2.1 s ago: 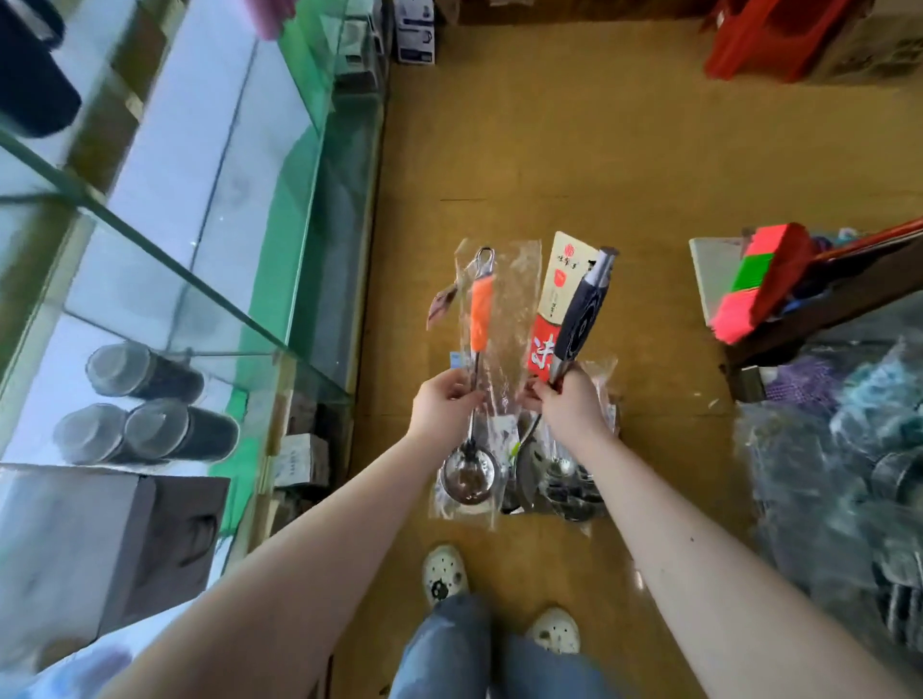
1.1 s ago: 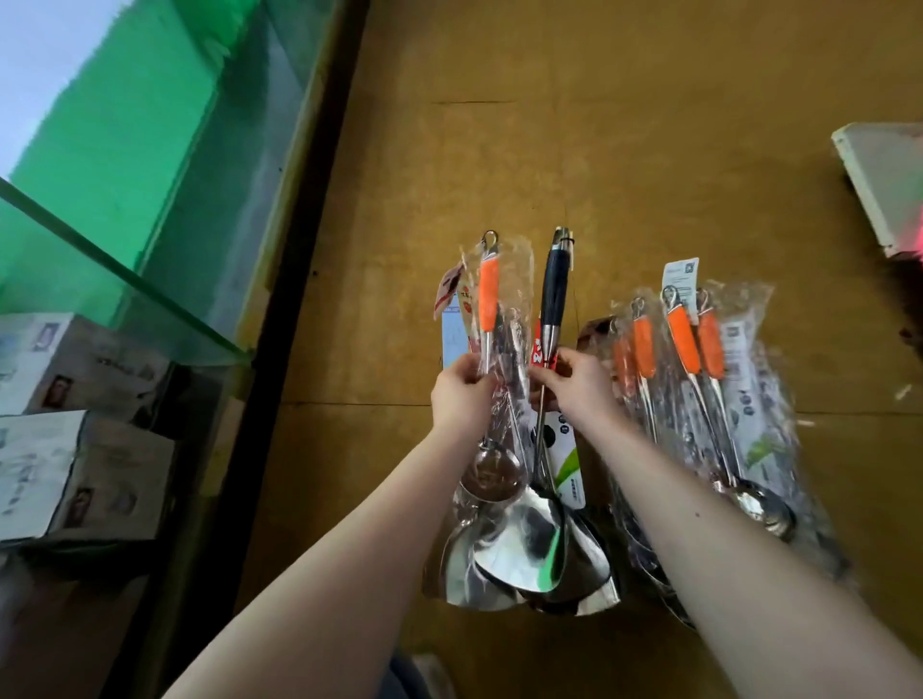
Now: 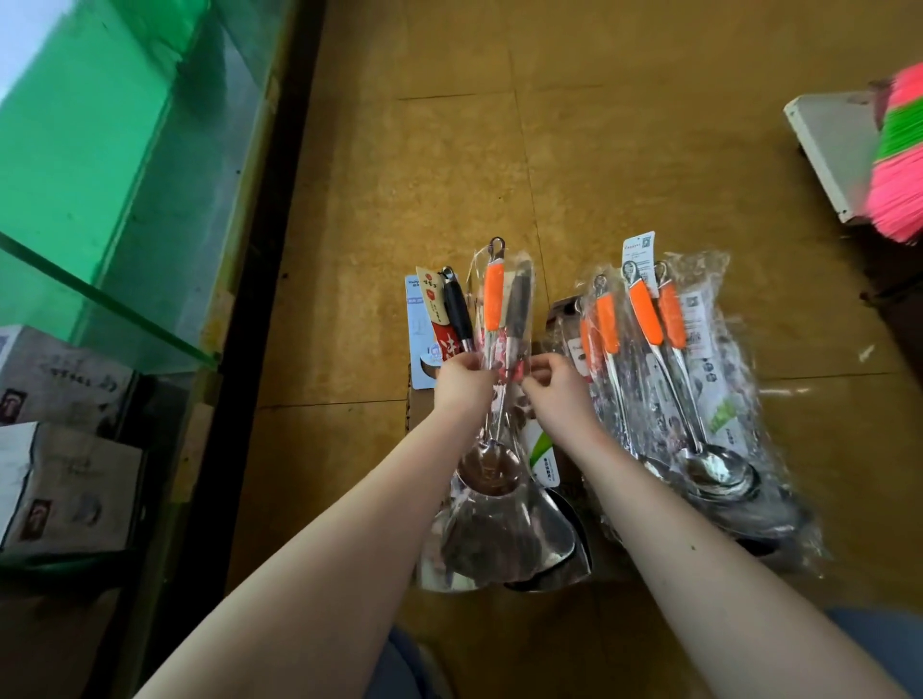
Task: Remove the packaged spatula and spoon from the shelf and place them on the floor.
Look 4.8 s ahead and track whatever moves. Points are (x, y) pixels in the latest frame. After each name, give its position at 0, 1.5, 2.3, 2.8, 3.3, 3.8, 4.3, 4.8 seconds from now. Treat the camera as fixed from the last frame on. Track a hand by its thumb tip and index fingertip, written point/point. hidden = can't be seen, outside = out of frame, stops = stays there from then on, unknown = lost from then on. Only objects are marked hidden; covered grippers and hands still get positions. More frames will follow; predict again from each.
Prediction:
orange-handled ladle in plastic wrap: (492, 372) (671, 386) outside outside hidden hidden hidden hidden
left hand: (498, 371)/(494, 366) (629, 385)/(617, 379) unknown
right hand: (521, 375)/(524, 363) (689, 382)/(698, 357) unknown

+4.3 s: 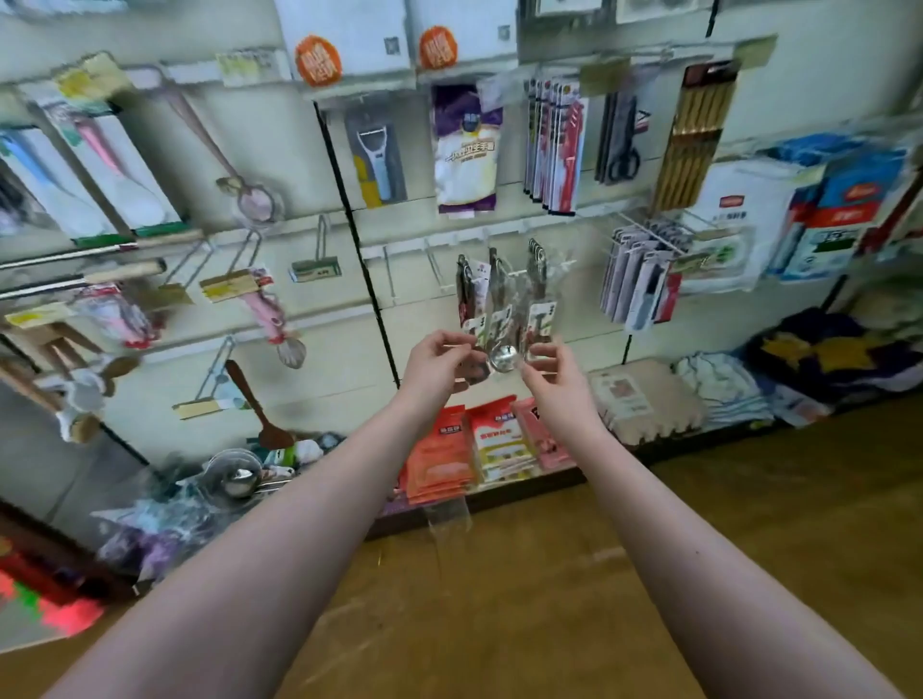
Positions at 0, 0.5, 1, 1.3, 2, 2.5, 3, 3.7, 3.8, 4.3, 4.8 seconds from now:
steel spatula with white and green card: hidden hidden (469, 311) (469, 311) (467, 307) (467, 311) (475, 325) (480, 355) (479, 359) (438, 339) (398, 400)
steel ladle in plastic wrap: (500, 320) (500, 320) (500, 320) (500, 320) (496, 308) (495, 309) (505, 329) (516, 346) (513, 347) (470, 325) (414, 368)
left hand: (466, 345)/(476, 341) (471, 301)/(476, 296) (471, 296)/(475, 291) (480, 308)/(476, 299) (476, 291)/(462, 286) (473, 291)/(467, 288) (474, 300)/(477, 290) (481, 321)/(475, 320) (478, 321)/(471, 320) (426, 287)/(422, 285) (389, 321)/(380, 332)
right hand: (519, 359)/(528, 343) (523, 313)/(527, 307) (506, 294)/(511, 288) (512, 292)/(518, 289) (500, 287)/(506, 280) (492, 276)/(500, 281) (498, 288)/(503, 290) (504, 297)/(511, 299) (499, 297)/(508, 298) (444, 264)/(450, 263) (377, 299)/(379, 302)

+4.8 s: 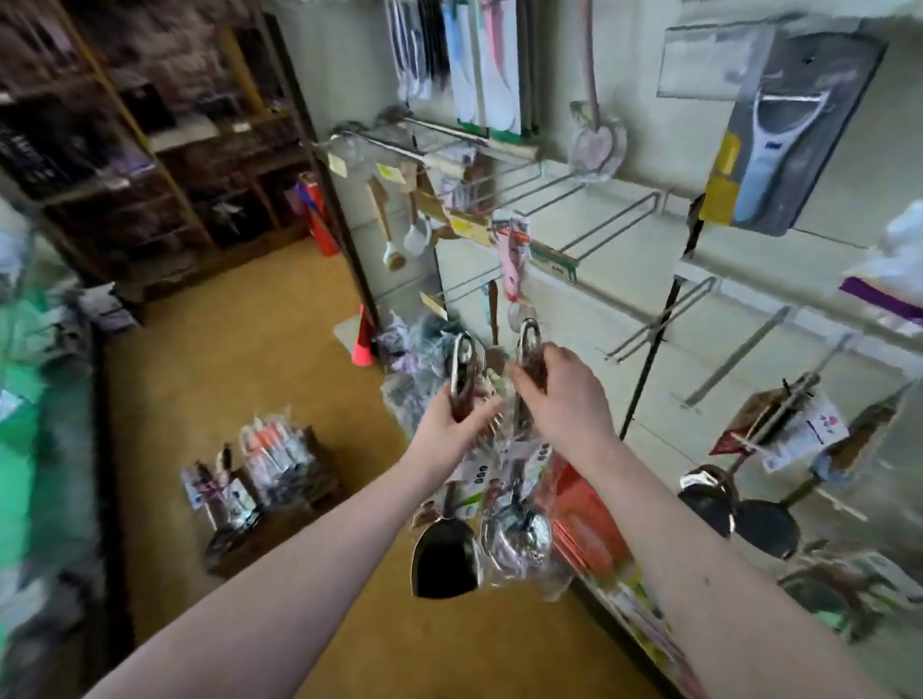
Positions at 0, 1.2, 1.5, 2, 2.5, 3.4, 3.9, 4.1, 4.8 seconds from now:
steel spatula with white and green card: (456, 468) (37, 478) outside (27, 399) (35, 394) (98, 417) (168, 465) (194, 481) (216, 498)
steel ladle in plastic wrap: (522, 454) (40, 444) (15, 430) (65, 371) (96, 361) (163, 382) (221, 436) (241, 443) (263, 452)
left hand: (499, 394)/(485, 393) (55, 406)/(33, 425) (7, 397)/outside (38, 346)/(24, 358) (33, 368)/(28, 359) (94, 397)/(99, 394) (161, 443)/(163, 441) (186, 451)/(190, 453) (209, 465)/(205, 469)
right hand: (507, 358)/(528, 360) (7, 377)/(45, 345) (16, 415)/(89, 367) (52, 380)/(80, 376) (89, 362)/(101, 359) (161, 384)/(171, 381) (220, 437)/(226, 434) (236, 438)/(252, 435) (262, 446)/(275, 429)

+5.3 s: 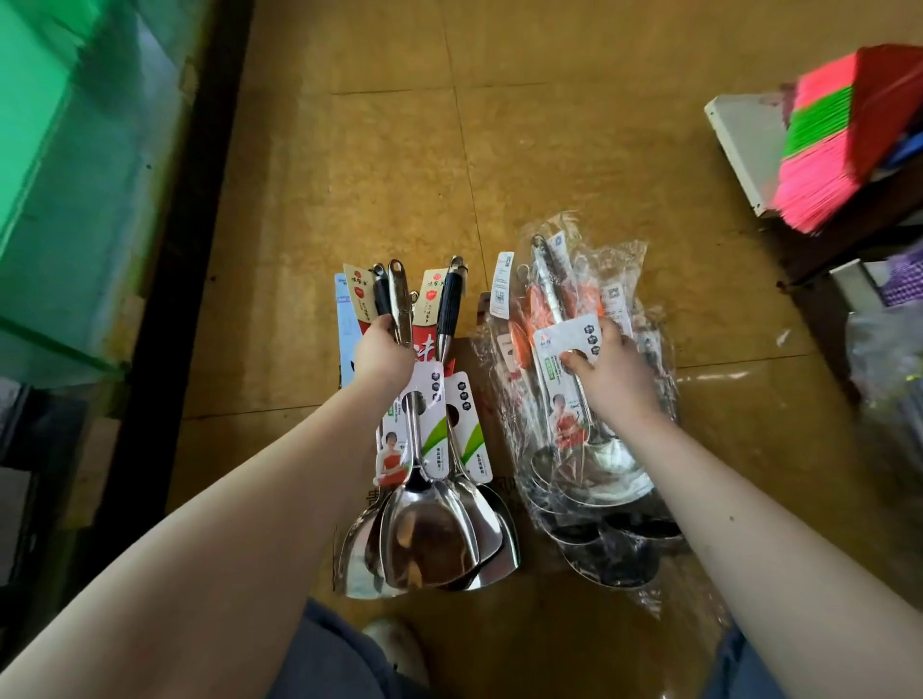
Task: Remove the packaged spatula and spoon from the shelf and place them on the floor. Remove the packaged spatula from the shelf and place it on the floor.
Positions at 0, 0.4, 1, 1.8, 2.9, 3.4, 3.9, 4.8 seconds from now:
steel spatula with white and green card: (411, 415) (423, 425) (421, 424) (450, 451) (450, 451) hidden hidden hidden
steel ladle in plastic wrap: (574, 372) (574, 369) (577, 363) outside outside hidden hidden hidden
left hand: (414, 342)/(394, 314) (413, 370)/(408, 314) (435, 349)/(416, 309) unknown
right hand: (562, 350)/(604, 308) (562, 358)/(576, 301) (561, 338)/(573, 310) unknown

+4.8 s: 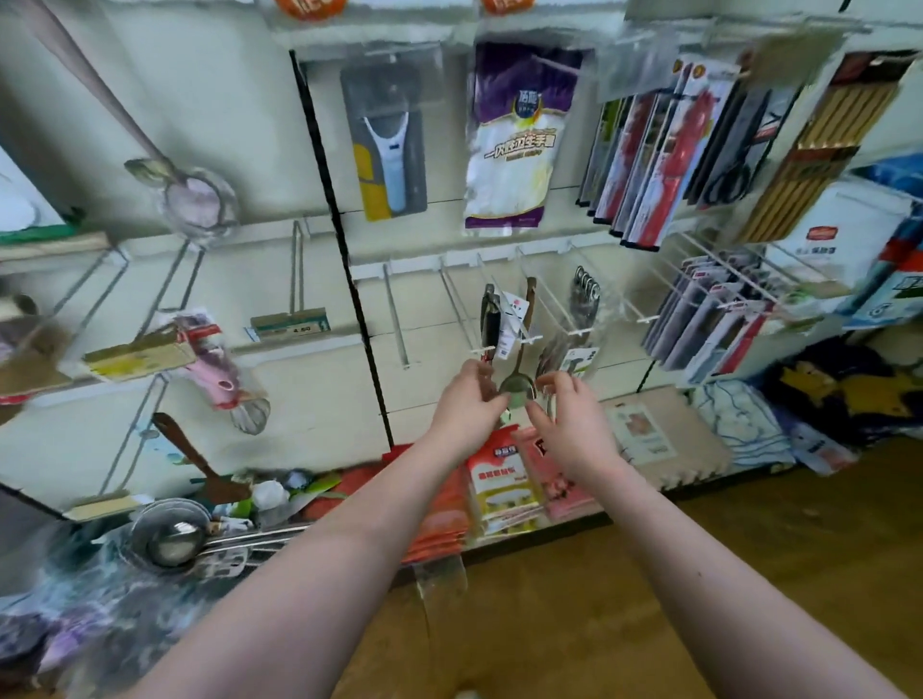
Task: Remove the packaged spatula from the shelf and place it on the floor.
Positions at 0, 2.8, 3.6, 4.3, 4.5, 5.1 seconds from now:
black-handled spatula with red card: (489, 346) (501, 381) (512, 436) (475, 428) (432, 460) outside
wooden-handled spatula with blue card: (524, 343) (542, 365) (566, 416) (529, 391) (483, 406) outside
left hand: (508, 391)/(491, 369) (517, 353)/(514, 349) (540, 410)/(530, 396) (508, 400)/(487, 384) (457, 429)/(433, 409) outside
right hand: (524, 400)/(537, 378) (551, 349)/(557, 346) (577, 397)/(567, 394) (543, 358)/(527, 344) (497, 374)/(481, 367) outside

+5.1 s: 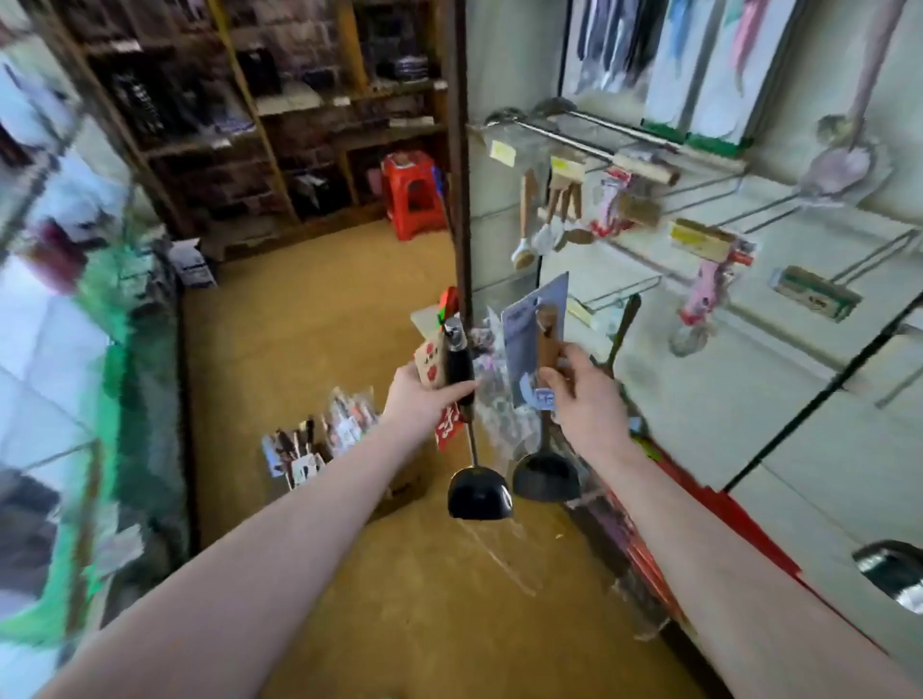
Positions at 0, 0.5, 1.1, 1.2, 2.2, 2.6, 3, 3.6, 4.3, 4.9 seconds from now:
black-handled spatula with red card: (467, 418) (190, 391) (186, 359) (193, 356) (204, 356) (219, 374) (258, 422) (293, 453) (304, 464) (308, 461)
wooden-handled spatula with blue card: (545, 404) (269, 359) (233, 319) (235, 317) (237, 338) (257, 358) (296, 406) (319, 439) (323, 452) (323, 451)
left hand: (477, 384)/(454, 370) (190, 352)/(182, 350) (166, 326)/(164, 332) (173, 327)/(172, 334) (198, 335)/(205, 343) (216, 359)/(215, 366) (250, 408)/(255, 411) (284, 427)/(286, 435) (299, 439)/(299, 444) (293, 444)/(300, 443)
right hand: (544, 366)/(542, 354) (264, 326)/(271, 310) (226, 303)/(221, 300) (225, 302)/(219, 299) (232, 339)/(234, 334) (258, 360)/(252, 362) (296, 406)/(293, 408) (316, 431)/(317, 434) (319, 442)/(322, 443) (321, 446)/(322, 446)

